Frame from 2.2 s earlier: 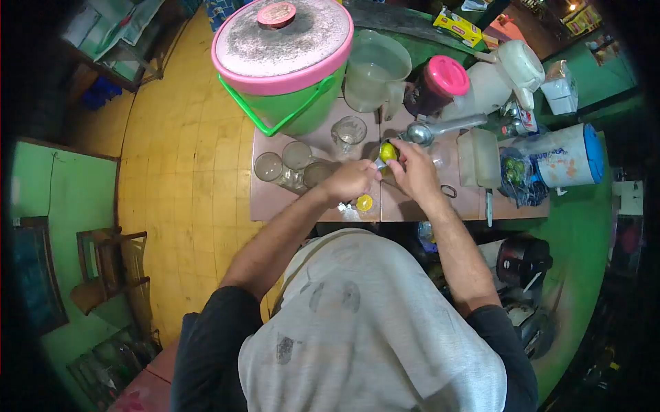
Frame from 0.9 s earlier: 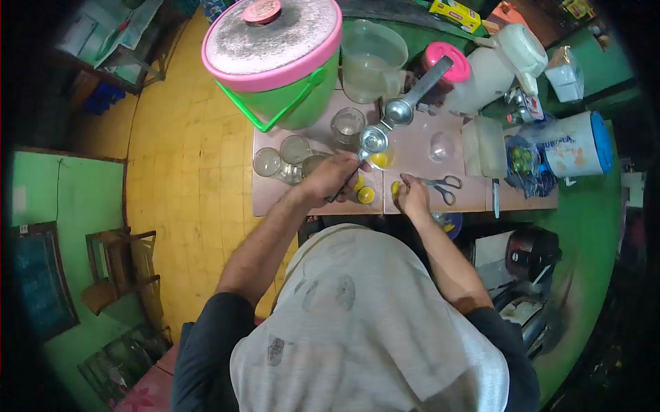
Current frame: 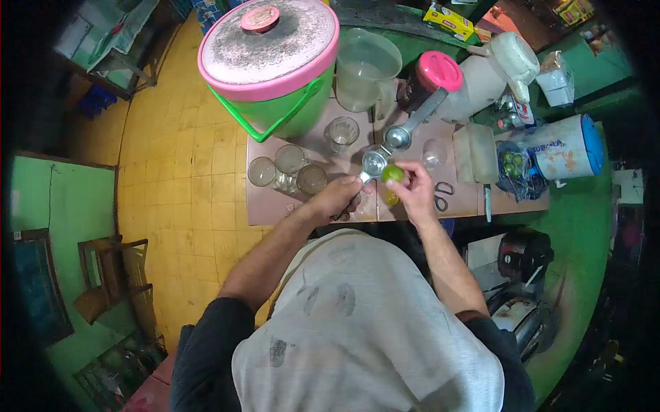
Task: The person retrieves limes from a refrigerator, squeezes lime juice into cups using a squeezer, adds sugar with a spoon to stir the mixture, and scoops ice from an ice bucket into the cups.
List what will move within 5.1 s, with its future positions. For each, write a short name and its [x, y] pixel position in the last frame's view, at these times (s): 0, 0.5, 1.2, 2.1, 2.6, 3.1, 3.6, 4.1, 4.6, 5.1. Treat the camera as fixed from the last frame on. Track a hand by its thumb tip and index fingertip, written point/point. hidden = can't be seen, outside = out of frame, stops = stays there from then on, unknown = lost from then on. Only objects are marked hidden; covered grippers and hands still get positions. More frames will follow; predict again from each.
metal citrus squeezer: [386, 150] [387, 148] [392, 166] [383, 168] [383, 168] [383, 169] [389, 165] [388, 148] stops
lime half: [392, 174] [375, 164] [373, 162] hidden hidden hidden hidden [371, 164] stops
left hand: [361, 181]/[368, 192] [364, 184]/[371, 193] [391, 177]/[397, 186] [395, 190]/[399, 192] [395, 192]/[399, 193] [395, 191]/[399, 193] [384, 178]/[395, 190] [372, 178]/[387, 191] stops
right hand: [388, 183]/[396, 168] [386, 167]/[390, 153] [386, 196]/[384, 197] [373, 209]/[377, 201] [373, 209]/[378, 203] [374, 209]/[378, 198] [385, 197]/[392, 206] [400, 162]/[401, 167] [381, 169]/[384, 157] [385, 161]/[382, 153]

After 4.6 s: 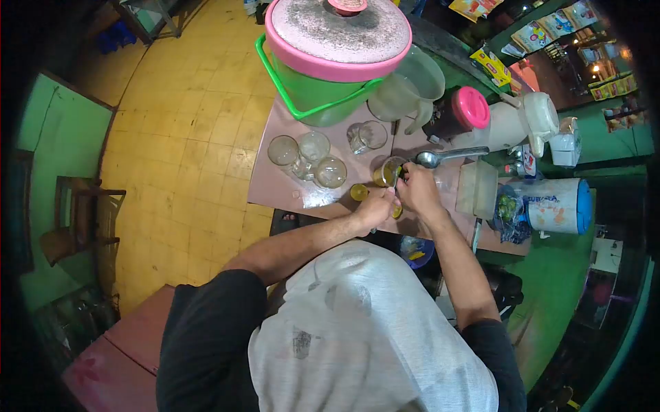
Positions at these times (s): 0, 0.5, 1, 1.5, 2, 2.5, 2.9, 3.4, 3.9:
metal citrus squeezer: [415, 163] [415, 161] [414, 158] [416, 160] [415, 160] [420, 160] [423, 161] [428, 160] [428, 159]
left hand: [392, 189]/[397, 204] [392, 184]/[401, 201] [392, 184]/[402, 199] [392, 186]/[402, 201] [395, 186]/[400, 203] [395, 173]/[399, 195] [393, 166]/[395, 187] [399, 163]/[397, 182] [401, 164]/[397, 183]
right hand: [400, 180]/[405, 170] [407, 174]/[406, 165] [409, 173]/[403, 164] [407, 178]/[402, 167] [406, 176]/[402, 167] [407, 174]/[404, 166] [407, 169]/[405, 164] stops

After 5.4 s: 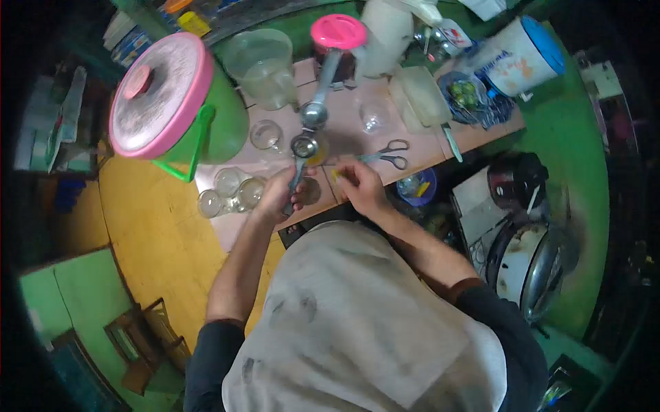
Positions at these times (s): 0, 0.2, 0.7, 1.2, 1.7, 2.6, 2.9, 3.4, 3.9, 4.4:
metal citrus squeezer: [309, 131] [309, 133] [301, 133] [304, 132] [309, 135] [323, 123] [401, 123] [497, 157] [507, 168] [503, 162]
lime half: [336, 174] [336, 174] [336, 174] [336, 174] [336, 174] [365, 180] [434, 168] [511, 191] hidden hidden
clear plastic cup: [373, 116] [373, 116] [378, 113] [334, 119] [349, 128] stops
left hand: [297, 165]/[314, 175] [295, 168]/[314, 176] [292, 168]/[314, 176] [296, 168]/[317, 177] [297, 167]/[313, 181] [312, 159]/[330, 173] [376, 151]/[388, 172] [478, 159]/[466, 158] [495, 168]/[486, 161] [486, 154]/[481, 145]
right hand: [339, 178]/[339, 169] [405, 206]/[408, 198] [380, 127]/[397, 93] [348, 127]/[348, 100] [358, 143]/[361, 130] [367, 185]/[365, 169] [439, 167]/[437, 158] [515, 189]/[502, 187] [488, 181]/[480, 182] [492, 187]/[494, 191]

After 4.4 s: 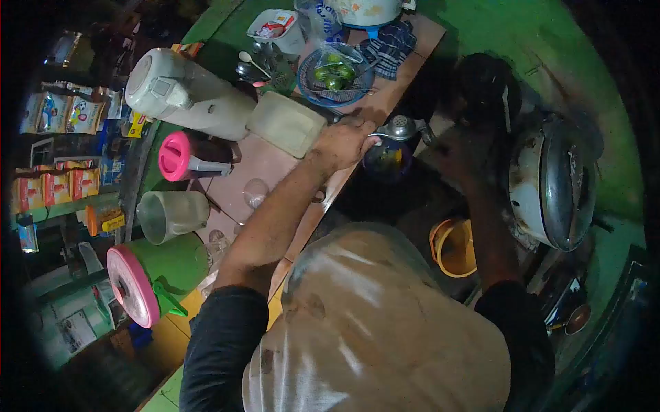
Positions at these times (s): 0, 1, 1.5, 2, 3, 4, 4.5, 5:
metal citrus squeezer: [408, 128] [253, 203] [226, 215] [213, 216] [235, 226] [239, 220] [221, 211] [219, 213]
lime half: hidden [260, 219] [240, 220] [228, 222] hidden hidden [236, 216] [237, 211]
left hand: [376, 140]/[367, 131] [257, 244]/[272, 242] [238, 251]/[251, 250] [234, 245]/[244, 241] [246, 226]/[254, 225] [248, 221]/[259, 216] [257, 238]/[253, 231] [256, 237]/[255, 234]
right hand: [428, 153]/[437, 152] [261, 231]/[250, 217] [242, 228]/[240, 223] [207, 179]/[217, 170] [254, 238]/[262, 240] [257, 243]/[270, 242] [235, 226]/[228, 214] [235, 218]/[230, 214]

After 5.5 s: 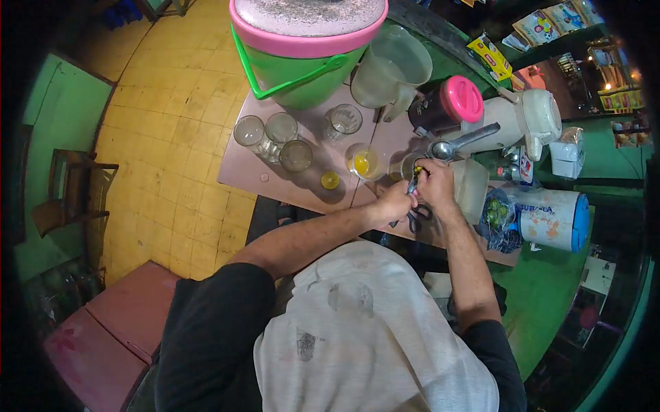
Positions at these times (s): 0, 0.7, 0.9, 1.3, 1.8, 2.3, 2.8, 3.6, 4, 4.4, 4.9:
left hand: [413, 202]/[417, 196] [413, 198]/[419, 193] [413, 200]/[418, 196] [411, 197]/[418, 193] [414, 202]/[420, 196] [414, 197]/[421, 192] [410, 198]/[418, 193] [411, 196]/[416, 191] [412, 199]/[418, 193] [409, 199]/[415, 193] [416, 188]/[415, 188]

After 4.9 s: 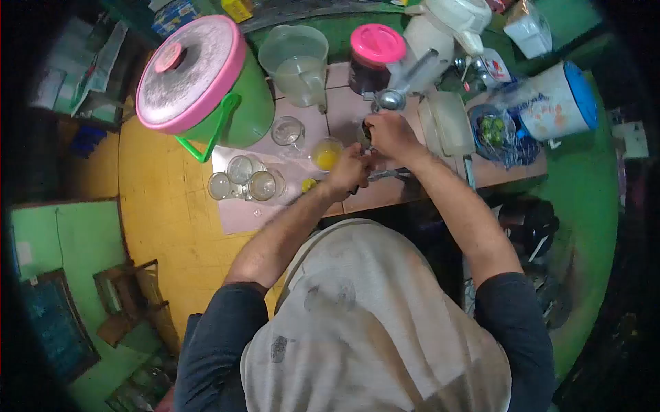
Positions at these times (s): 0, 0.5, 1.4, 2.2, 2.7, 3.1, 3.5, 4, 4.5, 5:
metal citrus squeezer: [377, 112] [388, 117] [386, 120] [386, 128] [389, 127] [390, 128] [385, 132] [382, 139] stops
lime half: [367, 127] [383, 128] hidden hidden hidden hidden hidden hidden hidden hidden
lime half: [308, 185] [308, 185] [309, 183] [396, 149] [383, 141] [389, 144] [381, 131] [378, 135] stops
left hand: [372, 156]/[372, 156] [359, 144]/[364, 154] [359, 144]/[360, 156] [366, 158]/[366, 166] [374, 161]/[371, 169] [381, 165]/[378, 165] [383, 153]/[383, 159] [395, 156]/[396, 161] [393, 164]/[396, 167] [391, 167]/[397, 169]
right hand: [373, 129]/[371, 127] [384, 130]/[387, 122] [319, 198]/[314, 186] [392, 158]/[391, 134] [382, 147]/[378, 130] [454, 100]/[441, 101] [399, 149]/[401, 152] [381, 184]/[377, 179] [375, 190]/[379, 183] [376, 191]/[382, 191]

